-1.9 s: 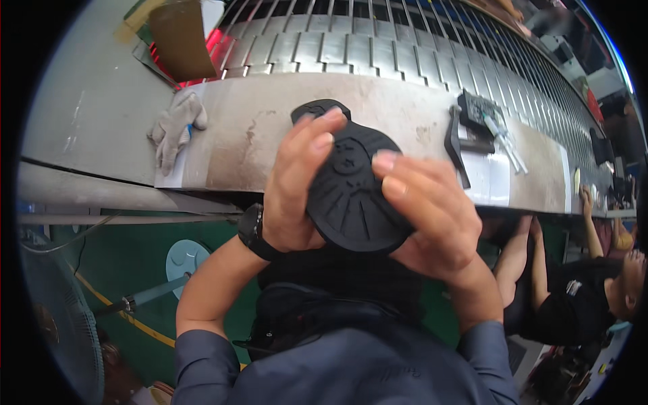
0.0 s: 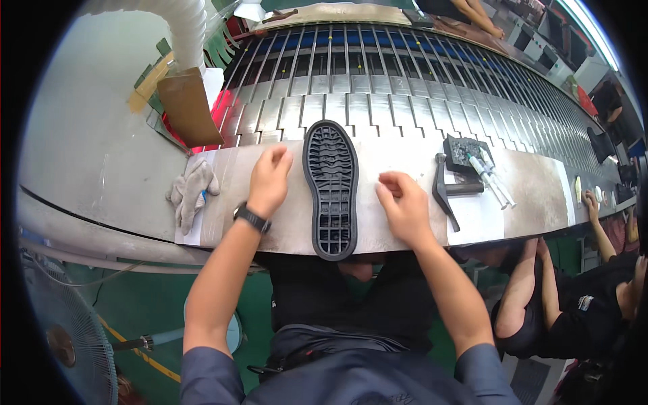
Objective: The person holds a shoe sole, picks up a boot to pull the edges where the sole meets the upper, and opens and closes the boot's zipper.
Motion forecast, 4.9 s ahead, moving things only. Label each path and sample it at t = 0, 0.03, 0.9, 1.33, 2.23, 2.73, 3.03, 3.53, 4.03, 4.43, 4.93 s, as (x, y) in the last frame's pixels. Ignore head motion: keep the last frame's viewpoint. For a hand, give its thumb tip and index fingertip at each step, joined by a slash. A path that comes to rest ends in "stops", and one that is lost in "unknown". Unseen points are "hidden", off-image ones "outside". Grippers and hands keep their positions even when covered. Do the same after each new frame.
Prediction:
black rubber shoe sole: (331, 189) (331, 189) (331, 189) (331, 189) (341, 179) (334, 185) (336, 178) (337, 169) (343, 169) stops
tall black zippered boot: hidden hidden hidden hidden hidden hidden (251, 42) (322, 7) (394, 220) (424, 310) (424, 307)
left hand: (289, 146)/(291, 149) (287, 160)/(286, 158) (296, 208)/(292, 213) (299, 209)/(294, 213) (251, 55)/(241, 54) (237, 64)/(220, 57) (241, 54)/(236, 47) (290, 35)/outside (339, 287)/(323, 192) (379, 298)/(369, 234) (415, 261)/(400, 209)
right hand: (381, 173)/(386, 167) (385, 184)/(389, 179) (377, 191)/(380, 193) (374, 200)/(381, 190) (377, 244)/(380, 220) (376, 247)/(376, 229) (369, 241)/(373, 213) (373, 224)/(379, 201) (389, 227)/(371, 211) (408, 291)/(382, 279) (409, 299)/(380, 292)

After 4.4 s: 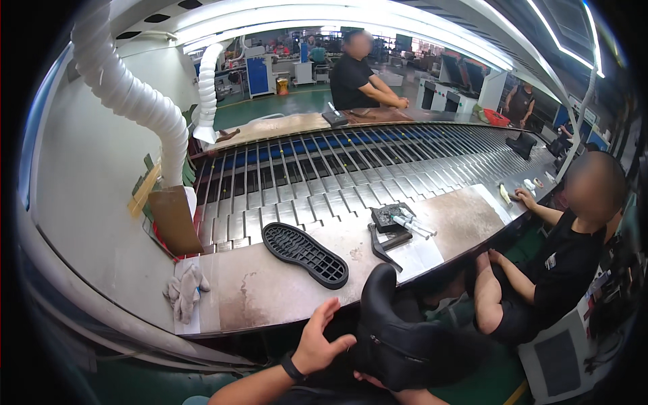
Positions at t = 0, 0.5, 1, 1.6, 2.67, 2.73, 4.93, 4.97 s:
black rubber shoe sole: (306, 254) (306, 254) (306, 254) (306, 254) (306, 254) (306, 254) (326, 353) (326, 352)
tall black zippered boot: (400, 344) (399, 341) (390, 346) (386, 355) (392, 361) (392, 360) (404, 344) (405, 344)
left hand: (356, 336)/(333, 296) (375, 307)/(352, 275) (386, 337)/(372, 284) (389, 358)/(358, 285) (398, 354)/(374, 307) (398, 355)/(374, 306) (278, 300)/(318, 303) (277, 299)/(320, 299)
right hand: (380, 334)/(357, 333) (385, 342)/(359, 347) (385, 316)/(352, 324) (388, 324)/(363, 333) (389, 325)/(366, 334) (388, 328)/(366, 333) (374, 320)/(366, 320) (375, 321)/(366, 322)

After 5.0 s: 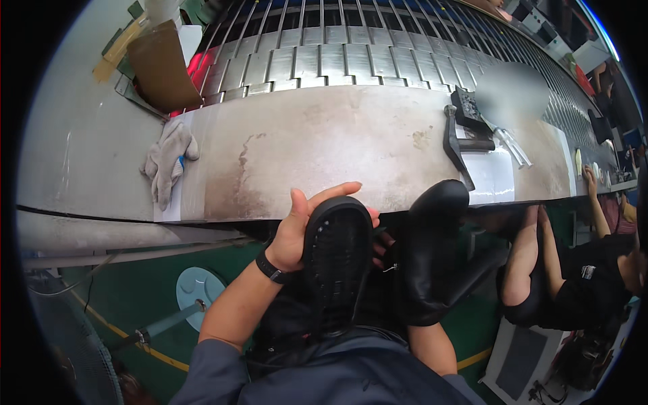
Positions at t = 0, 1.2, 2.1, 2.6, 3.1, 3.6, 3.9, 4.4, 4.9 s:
black rubber shoe sole: (336, 263) (342, 232) (346, 230) (345, 227) (350, 226) (375, 210) (383, 205) (383, 206) (393, 199)
tall black zippered boot: (428, 278) (370, 316) (372, 313) (372, 311) (374, 309) (391, 301) (396, 296) (391, 293) (387, 295)
left hand: (286, 184)/(350, 193) (311, 322)/(379, 199) (320, 321)/(379, 195) (330, 313)/(382, 199) (336, 302)/(385, 195) (370, 266)/(385, 191) (374, 231)/(381, 196) (376, 227)/(373, 193) (372, 173)/(400, 187)
right hand: (405, 234)/(394, 229) (387, 277)/(335, 268) (377, 280)/(338, 274) (367, 278)/(337, 274) (357, 274)/(337, 271) (351, 273)/(341, 281) (341, 299)/(343, 292) (345, 286)/(345, 285) (375, 277)/(344, 283)

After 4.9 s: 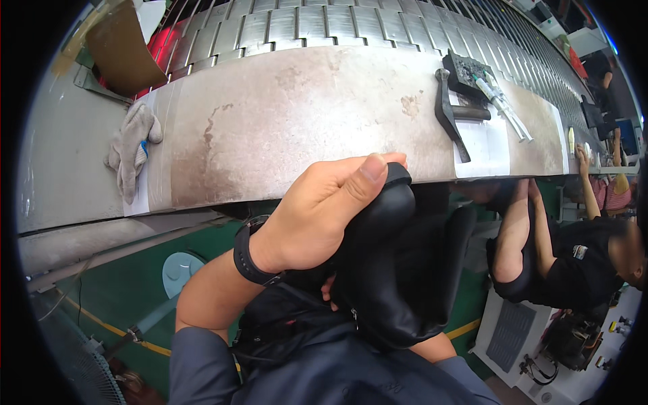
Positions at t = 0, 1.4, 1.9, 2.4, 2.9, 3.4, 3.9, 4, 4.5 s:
black rubber shoe sole: (390, 175) (451, 115) (410, 45) (416, 48) (377, 30) (345, 37) (331, 45) (331, 46) (344, 55)
tall black zippered boot: (385, 283) (357, 259) (334, 140) (334, 142) (300, 135) (284, 131) (276, 133) stops
left hand: (371, 146)/(400, 162) (409, 247)/(359, 24) (374, 118)/outside (371, 115)/outside (356, 97)/(320, 9) (330, 72)/(320, 17) (317, 67)/(315, 26) (317, 67)/(314, 26) (327, 77)/(312, 16)
right hand: (368, 259)/(336, 267) (401, 221)/(376, 183) (383, 155)/(407, 121) (388, 0)/outside (353, 32)/outside (345, 66)/(337, 3) (333, 75)/(324, 20) (333, 73)/(322, 19) outside/(341, 22)

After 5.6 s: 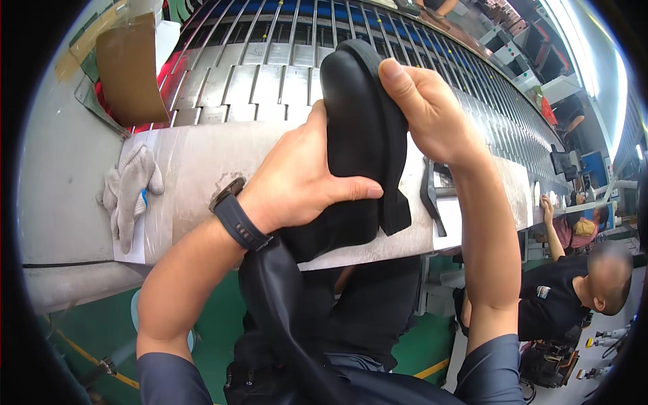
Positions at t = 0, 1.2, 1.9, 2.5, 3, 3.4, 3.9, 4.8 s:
black rubber shoe sole: (395, 137) (403, 143) (374, 129) (340, 151) (330, 153) (307, 187) (307, 190) (324, 177)
tall black zippered boot: (329, 218) (328, 228) (281, 203) (260, 158) (251, 174) (237, 201) (247, 228) (211, 196)
left hand: (377, 188)/(347, 101) (374, 201)/(339, 106) (220, 179)/(249, 185) (276, 96)/(228, 91) (238, 110)/(211, 90) (209, 153)/(211, 118) (297, 200)/(275, 169) (342, 222)/(292, 181)
right hand: (383, 59)/(368, 100) (354, 49)/(393, 86) (417, 250)/(457, 168) (373, 167)/(326, 183) (354, 188)/(329, 197) (315, 256)/(327, 197) (312, 264)/(326, 191) (312, 264)/(325, 205)

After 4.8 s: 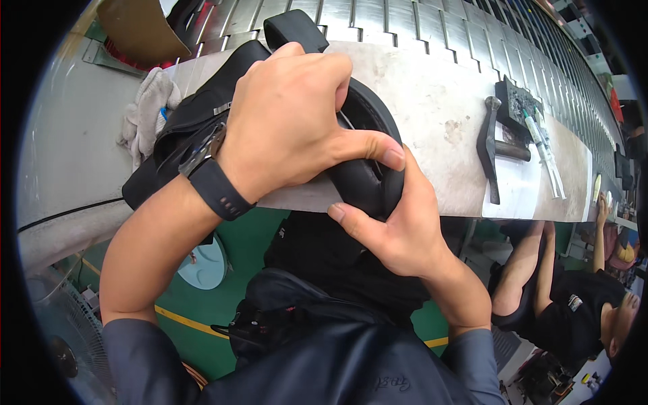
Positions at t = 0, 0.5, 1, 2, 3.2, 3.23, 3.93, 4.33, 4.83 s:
black rubber shoe sole: (359, 101) (343, 126) (340, 115) (320, 87) (292, 74) (292, 76) (429, 93) (423, 116) (426, 75)
tall black zippered boot: (218, 122) (201, 140) (205, 131) (250, 155) (233, 143) (230, 146) (229, 124) (284, 87) (266, 66)
left hand: (379, 160)/(316, 103) (369, 112)/(303, 87) (335, 90)/(292, 72) (309, 93)/(262, 65) (274, 44)/(243, 41) (264, 39)/(240, 41) (400, 154)/outside (434, 122)/outside (403, 48)/outside
right hand: (334, 207)/(361, 136) (333, 205)/(352, 130) (340, 206)/(368, 114) (344, 198)/(361, 103) (313, 173)/(325, 69) (309, 176)/(331, 75) (546, 11)/outside (538, 11)/outside outside

